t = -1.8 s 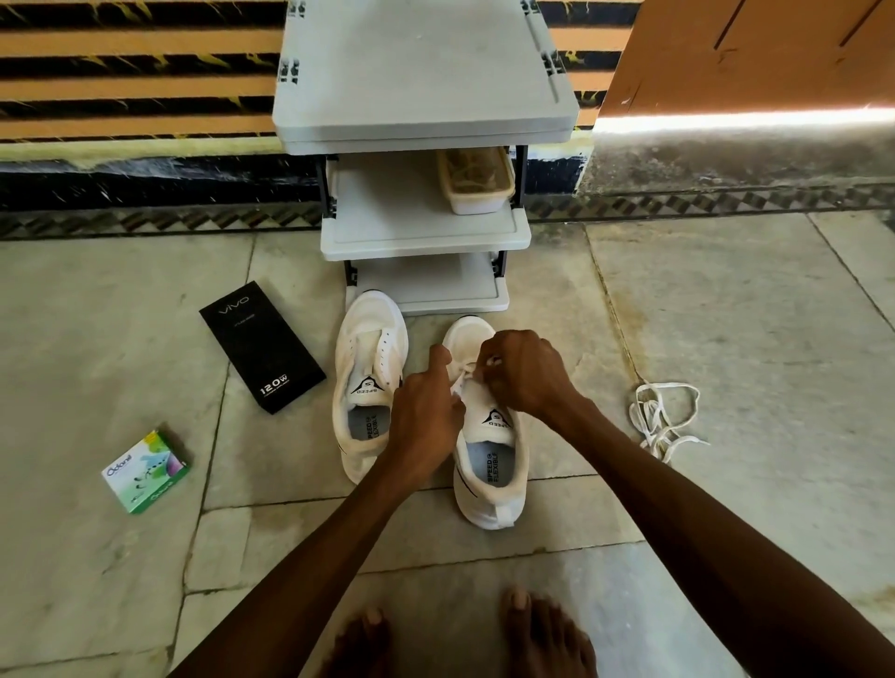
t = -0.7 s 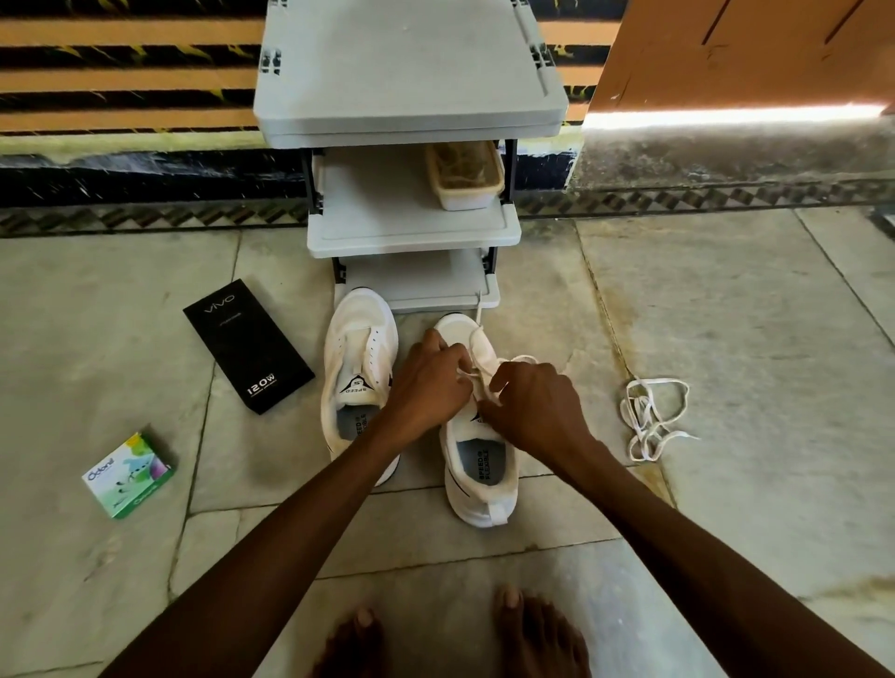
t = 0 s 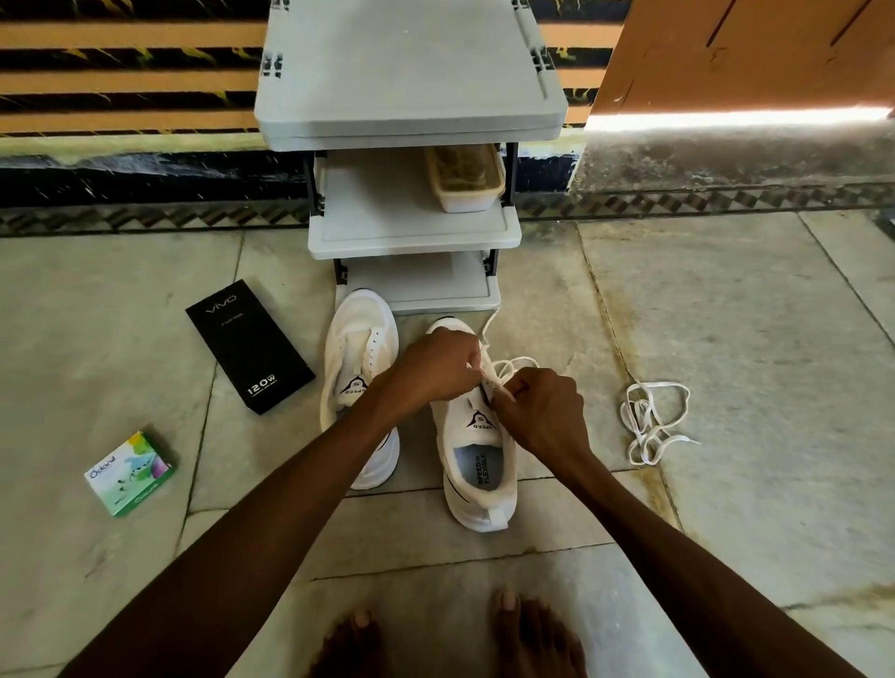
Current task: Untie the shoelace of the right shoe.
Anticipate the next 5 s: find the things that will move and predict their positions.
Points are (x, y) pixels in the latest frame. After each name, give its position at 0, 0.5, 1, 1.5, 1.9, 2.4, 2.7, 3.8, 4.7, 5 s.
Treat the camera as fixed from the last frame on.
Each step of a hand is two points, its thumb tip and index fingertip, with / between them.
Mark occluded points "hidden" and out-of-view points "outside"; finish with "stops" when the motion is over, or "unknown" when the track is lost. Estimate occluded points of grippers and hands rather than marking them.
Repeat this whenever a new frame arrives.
white shoelace: (496, 369) (477, 365) (484, 362) (474, 359) (491, 371) (447, 372) (469, 363) (479, 367) (494, 375) (507, 369)
left hand: (475, 368)/(472, 362) (458, 326)/(456, 348) (471, 314)/(470, 321) (435, 310)/(437, 311) (481, 376)/(463, 356) (420, 316)/(436, 331) (445, 346)/(433, 338) (450, 393)/(448, 372) stops
right hand: (495, 386)/(504, 401) (500, 393)/(505, 401) (506, 395)/(509, 403) (503, 393)/(507, 404) (502, 389)/(507, 403) (508, 395)/(512, 405) (504, 394)/(510, 399) (486, 393)/(501, 377) (497, 324)/(493, 318) (525, 321)/(529, 314)

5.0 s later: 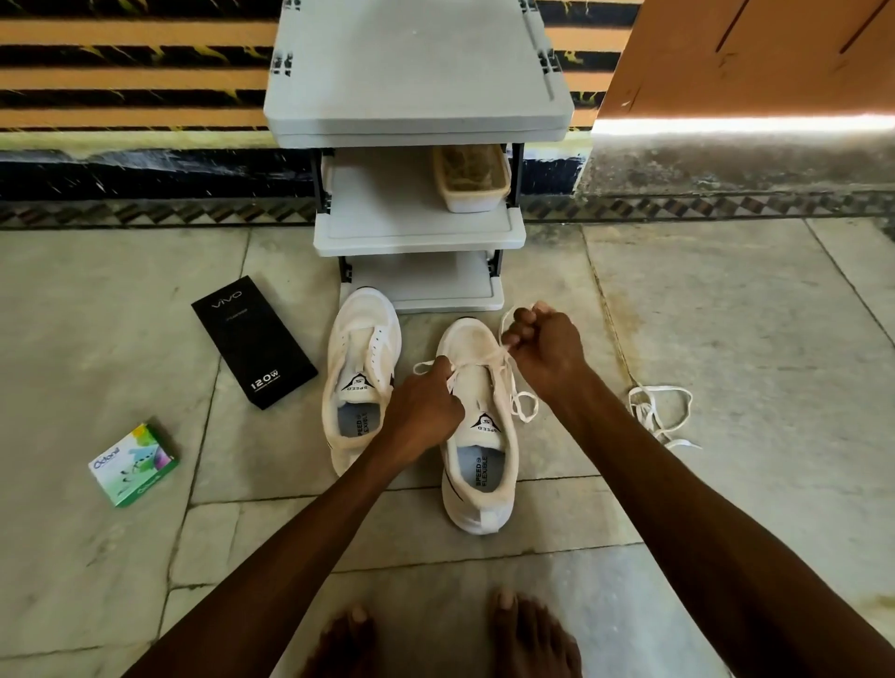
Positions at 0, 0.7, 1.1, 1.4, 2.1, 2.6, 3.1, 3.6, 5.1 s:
white shoelace: (509, 369) (509, 373) (515, 396) (506, 395) (475, 362) (488, 352) (478, 356) (512, 373) (506, 349)
left hand: (451, 393)/(453, 364) (448, 397)/(452, 371) (450, 395)/(450, 371) (450, 396)/(449, 373) (449, 397)/(448, 380) (452, 400)/(444, 377) (444, 401)/(436, 364) (458, 389)/(459, 361) (457, 371)/(460, 349)
right hand: (529, 321)/(532, 314) (512, 336)/(495, 328) (478, 348)/(470, 351) (493, 363)/(481, 354) (464, 363)/(472, 362) (501, 352)/(492, 350) (487, 346)/(478, 350) (508, 332)/(518, 319) (503, 378)/(496, 374)

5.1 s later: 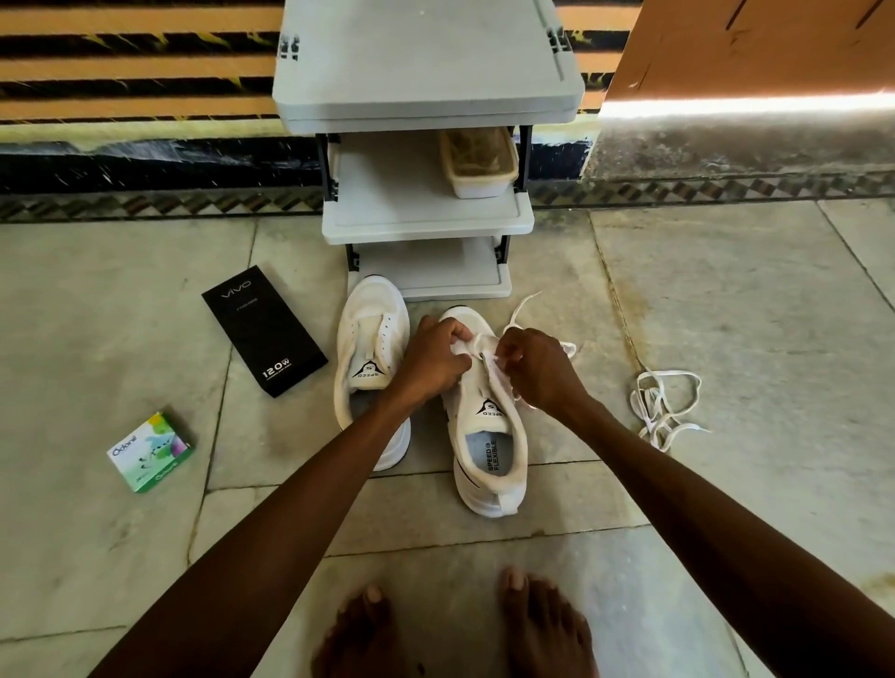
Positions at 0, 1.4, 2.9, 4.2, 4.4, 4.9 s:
white sneaker: (484, 412) (483, 414) (484, 412) (484, 417) (484, 417) (465, 394)
white shoelace: (515, 335) (513, 338) (527, 261) (651, 387) (651, 402) (651, 402)
left hand: (465, 358)/(469, 336) (468, 361)/(470, 340) (465, 365)/(468, 347) (553, 369)/(566, 368) (498, 347)/(514, 344) (398, 368)/(374, 341)
right hand: (511, 365)/(505, 361) (526, 312)/(521, 344) (526, 254)/(519, 260) (645, 372)/(645, 362) (524, 415)/(526, 358) (458, 475)/(454, 367)

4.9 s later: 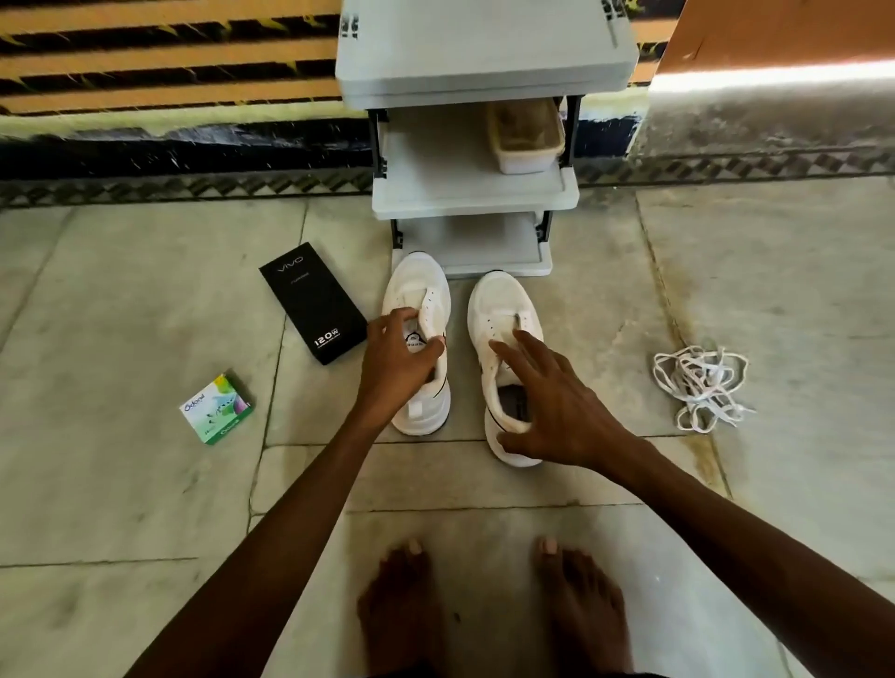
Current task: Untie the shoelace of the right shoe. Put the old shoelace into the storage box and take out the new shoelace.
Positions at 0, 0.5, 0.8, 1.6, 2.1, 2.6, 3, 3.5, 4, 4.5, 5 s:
white sneaker: (506, 363) (507, 340) (509, 339) (512, 365) stops
white sneaker: (417, 343) (436, 343) (438, 343) (443, 349) stops
white plastic storage box: (526, 144) (526, 144) (526, 144) (526, 144) (523, 145) (526, 144) (531, 253) (571, 305) (571, 309) (562, 289) (520, 253)
translucent yellow lid: (526, 126) (526, 126) (526, 126) (526, 126) (523, 134) (526, 134) (531, 250) (569, 303) (569, 308) (562, 289) (603, 318)
bundle of white shoelaces: hidden hidden hidden hidden hidden hidden (538, 237) (587, 298) (592, 292) (581, 277) (534, 246)
left hand: (441, 338)/(419, 313) (467, 339)/(444, 316) (468, 342)/(446, 317) (469, 193)/(477, 183) (488, 168)/(491, 147) (483, 182)/(486, 164) (531, 233)/(528, 220) (571, 282)/(556, 280) (566, 252)/(599, 291) (558, 237)/(583, 264) (498, 222)/(532, 233)
right hand: (498, 440)/(496, 337) (495, 404)/(500, 305) (493, 404)/(499, 305) (555, 174)/(557, 172) (549, 161)/(551, 157) (546, 143)/(544, 152) (580, 232)/(572, 229) (586, 285)/(613, 254) (594, 273)/(605, 248) (597, 259)/(606, 264) (639, 305)/(670, 285)

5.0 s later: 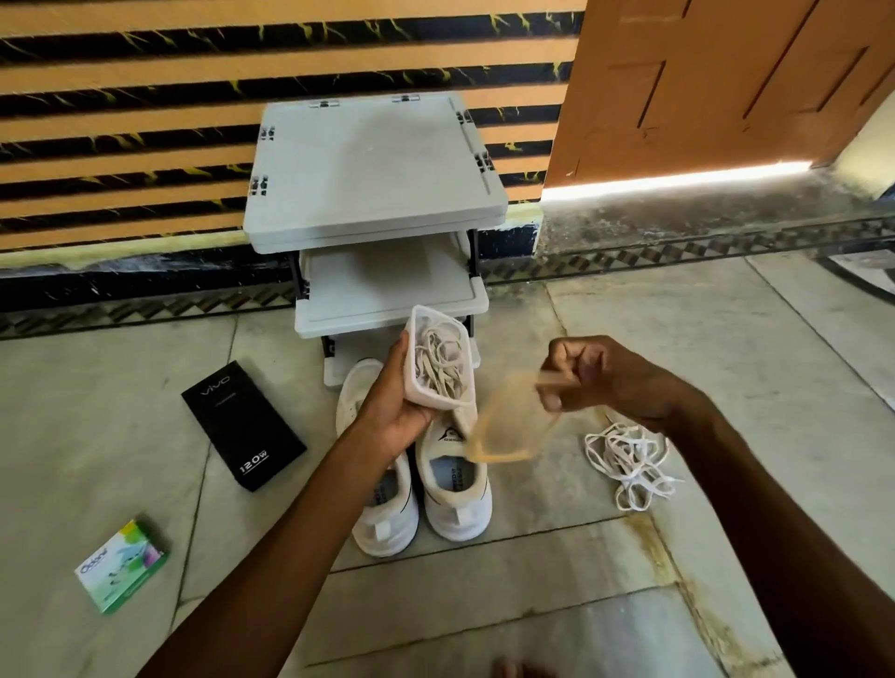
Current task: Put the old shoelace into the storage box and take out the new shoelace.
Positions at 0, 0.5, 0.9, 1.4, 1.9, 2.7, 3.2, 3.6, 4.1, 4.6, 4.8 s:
white shoelace: (628, 459) (628, 459) (628, 459) (628, 459) (628, 459) (628, 459) (623, 478) (630, 471) (457, 418) (389, 415) (355, 396)
white shoelace: (636, 474) (636, 474) (636, 474) (636, 474) (636, 474) (636, 474) (630, 491) (638, 488) (464, 448) (384, 433) (347, 409)
white plastic storage box: (439, 359) (446, 370) (453, 382) (452, 403) (454, 392) (467, 397) (489, 392) (478, 390) (459, 394) (411, 380) (385, 372)
translucent yellow lid: (520, 417) (534, 485) (539, 492) stops
bundle of white shoelaces: (441, 362) (448, 380) (452, 393) (450, 422) (523, 356) (541, 417) (526, 420) stops
left hand: (414, 335)/(449, 339) (424, 343)/(460, 349) (430, 355)/(466, 360) (443, 366)/(475, 378) (429, 359)/(455, 367) (444, 366)/(470, 372) (466, 362)/(491, 366) (455, 357)/(482, 364) (430, 371)/(467, 369) (384, 369)/(422, 355) (355, 364)/(394, 350)
right hand: (545, 407)/(568, 385) (533, 550)/(537, 530) (522, 357)/(523, 361) (447, 432)/(439, 371) (518, 346)/(524, 341) (564, 413)/(566, 389) (624, 483)/(603, 446) (610, 429)/(616, 436) (433, 377)/(452, 369) (438, 371)/(455, 379) (412, 436)/(447, 426)

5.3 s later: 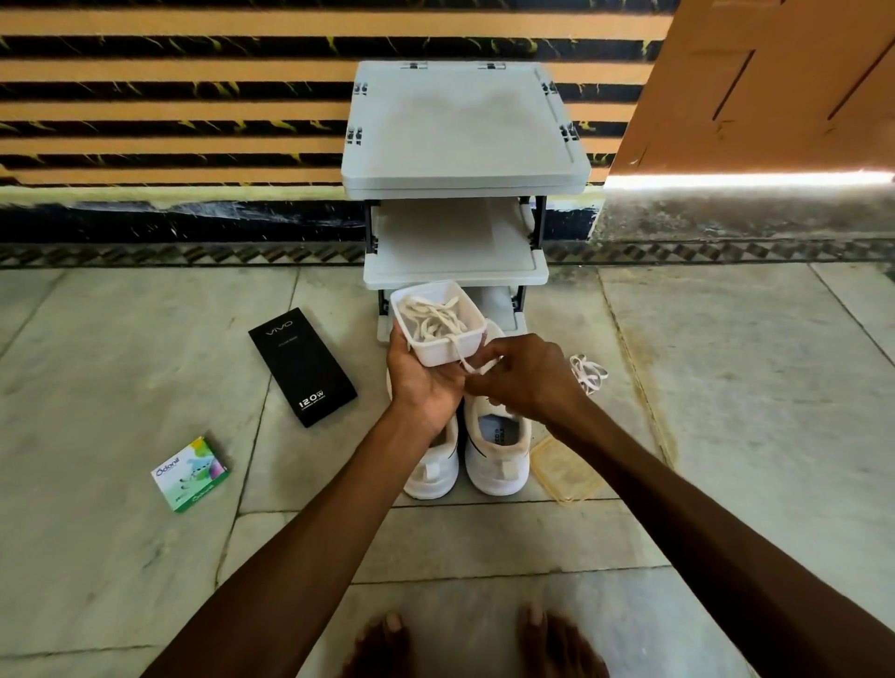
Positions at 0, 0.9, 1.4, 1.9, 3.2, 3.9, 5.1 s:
white shoelace: (438, 322) (465, 328) (504, 358) (495, 349) hidden (491, 259) (503, 239)
white shoelace: (438, 323) (464, 333) (512, 368) (504, 358) hidden (487, 234) (505, 222)
white plastic storage box: (438, 323) (470, 331) (495, 353) (485, 346) (448, 335) (496, 293) (505, 275)
translucent yellow lid: (568, 470) (568, 470) (569, 461) (591, 425) (452, 321) (497, 288) (506, 265)
left hand: (415, 317)/(452, 305) (434, 320)/(473, 315) (459, 339)/(491, 337) (448, 330)/(484, 326) (425, 289)/(466, 305) (483, 319)/(491, 304) (439, 268)/(441, 261)
right hand: (451, 373)/(470, 373) (492, 297)/(499, 313) (550, 476)/(605, 416) (576, 403)/(594, 390) (462, 359)/(450, 340) (574, 262)/(523, 289) (547, 286)/(545, 299)

